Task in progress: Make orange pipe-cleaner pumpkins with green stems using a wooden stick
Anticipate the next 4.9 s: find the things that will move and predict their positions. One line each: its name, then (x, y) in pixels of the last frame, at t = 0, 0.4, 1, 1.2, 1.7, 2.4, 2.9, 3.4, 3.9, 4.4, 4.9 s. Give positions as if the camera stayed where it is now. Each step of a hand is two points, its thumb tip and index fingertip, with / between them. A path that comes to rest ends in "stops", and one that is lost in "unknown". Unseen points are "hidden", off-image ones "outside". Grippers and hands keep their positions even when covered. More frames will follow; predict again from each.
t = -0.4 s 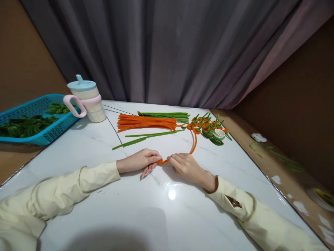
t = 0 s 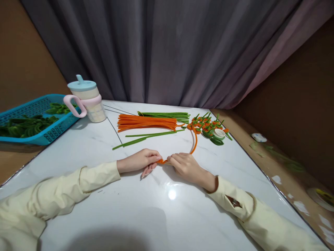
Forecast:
orange pipe cleaner: (162, 162) (162, 161) (162, 161) (162, 161) (162, 161) (162, 162) (162, 162) (162, 162) (163, 162) (166, 164) (167, 173)
left hand: (165, 157)/(158, 165) (164, 157)/(158, 165) (165, 157)/(158, 165) (165, 157)/(158, 165) (165, 157)/(157, 165) (164, 157)/(158, 165) (164, 157)/(158, 165) (165, 157)/(158, 165) (164, 158)/(159, 166) (163, 163)/(162, 171) (156, 173)/(169, 175)

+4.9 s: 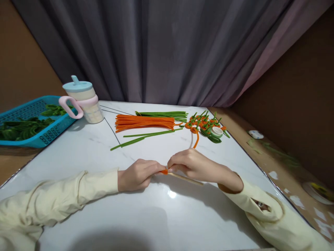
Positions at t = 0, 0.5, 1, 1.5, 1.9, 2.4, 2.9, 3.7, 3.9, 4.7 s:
orange pipe cleaner: (165, 172) (166, 180) (173, 203) (166, 199) (163, 163) (163, 148) (167, 153) (167, 162) (168, 160) (164, 152)
wooden stick: (180, 177) (181, 188) (191, 212) (193, 213) (189, 170) (178, 146) (175, 149) (185, 172) (188, 168) (184, 155)
left hand: (154, 172)/(167, 174) (156, 182)/(167, 183) (165, 200)/(160, 203) (169, 202)/(170, 204) (155, 159)/(169, 161) (159, 149)/(165, 148) (159, 158)/(168, 153) (170, 159)/(167, 166) (170, 156)/(163, 164) (161, 149)/(169, 151)
right hand: (176, 166)/(168, 173) (174, 176)/(167, 185) (174, 201)/(173, 211) (176, 203)/(174, 206) (169, 164)/(164, 172) (166, 153)/(166, 168) (172, 161)/(171, 169) (172, 161)/(173, 170) (172, 159)/(174, 170) (167, 154)/(164, 168)

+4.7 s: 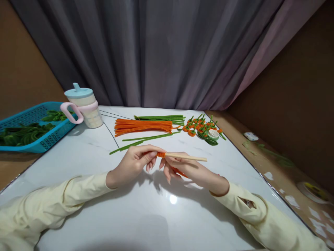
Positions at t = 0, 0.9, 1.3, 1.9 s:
orange pipe cleaner: (161, 155) (164, 167) (163, 157) (163, 161)
wooden stick: (180, 157) (177, 175) (179, 159) (167, 159)
left hand: (158, 152)/(166, 154) (159, 163)/(165, 169) (157, 155)/(167, 152) (144, 161)/(161, 158)
right hand: (164, 157)/(162, 170) (177, 164)/(172, 170) (165, 162)/(169, 175) (166, 166)/(168, 176)

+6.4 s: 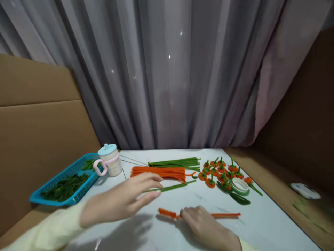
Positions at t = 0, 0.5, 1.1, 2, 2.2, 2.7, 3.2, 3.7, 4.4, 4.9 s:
orange pipe cleaner: (169, 213) (174, 200) (176, 205) (175, 198) (176, 197) (177, 197) (179, 202) (180, 211) (175, 196) (179, 202)
wooden stick: (178, 217) (180, 203) (184, 212) (187, 199) (187, 197) (184, 195) (184, 198) (189, 213) (183, 195) (183, 199)
left hand: (155, 195)/(158, 190) (169, 193)/(168, 201) (169, 200)/(173, 206) (172, 199)/(177, 201) (173, 201)/(179, 195) (170, 199)/(178, 189) (170, 200)/(179, 197) (171, 208)/(181, 203) (164, 196)/(175, 193) (168, 198)/(177, 198)
right hand: (185, 217)/(183, 223) (188, 203)/(183, 206) (184, 208)/(185, 215) (180, 195)/(181, 203) (180, 194)/(183, 204) (177, 202)/(182, 216) (193, 214)/(187, 213) (182, 207)/(186, 220) (176, 195)/(175, 211) (178, 209)/(181, 225)

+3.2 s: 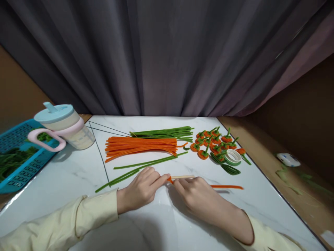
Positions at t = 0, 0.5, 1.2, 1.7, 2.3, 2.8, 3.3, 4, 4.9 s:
orange pipe cleaner: (170, 180) (172, 196) (166, 177) (170, 182) (169, 183) (167, 182) (167, 176) (171, 190) (166, 181)
wooden stick: (178, 177) (186, 201) (177, 176) (177, 179) (178, 184) (180, 188) (178, 176) (182, 194) (179, 182)
left hand: (159, 181)/(171, 176) (160, 193)/(175, 190) (151, 176)/(167, 174) (156, 179)/(168, 178) (156, 182)/(167, 182) (160, 177)/(166, 181) (159, 176)/(167, 175) (162, 186)/(170, 188) (158, 176)/(166, 177)
right hand: (185, 191)/(177, 190) (175, 191)/(178, 203) (167, 178)/(165, 191) (168, 189)/(171, 205) (184, 181)/(180, 186) (179, 183)/(177, 188) (172, 179)/(174, 196) (186, 183)/(179, 193) (170, 180)/(170, 188)

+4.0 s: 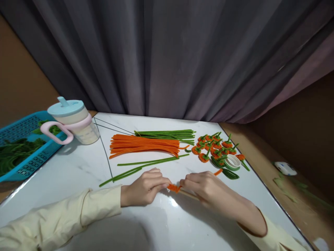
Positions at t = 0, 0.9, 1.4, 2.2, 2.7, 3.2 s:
orange pipe cleaner: (174, 188) (170, 179) (170, 179) (170, 181) (171, 185) (170, 179)
wooden stick: (185, 193) (182, 181) (181, 181) (176, 179) (180, 190) (183, 183)
left hand: (166, 184)/(173, 187) (163, 174)/(170, 176) (161, 178)/(173, 176) (155, 176)/(168, 177) (160, 180)/(171, 185) (166, 174)/(172, 177)
right hand: (189, 183)/(182, 192) (174, 179)/(173, 186) (172, 181)/(171, 190) (170, 185)/(171, 200) (176, 181)/(178, 186) (173, 182)/(180, 193)

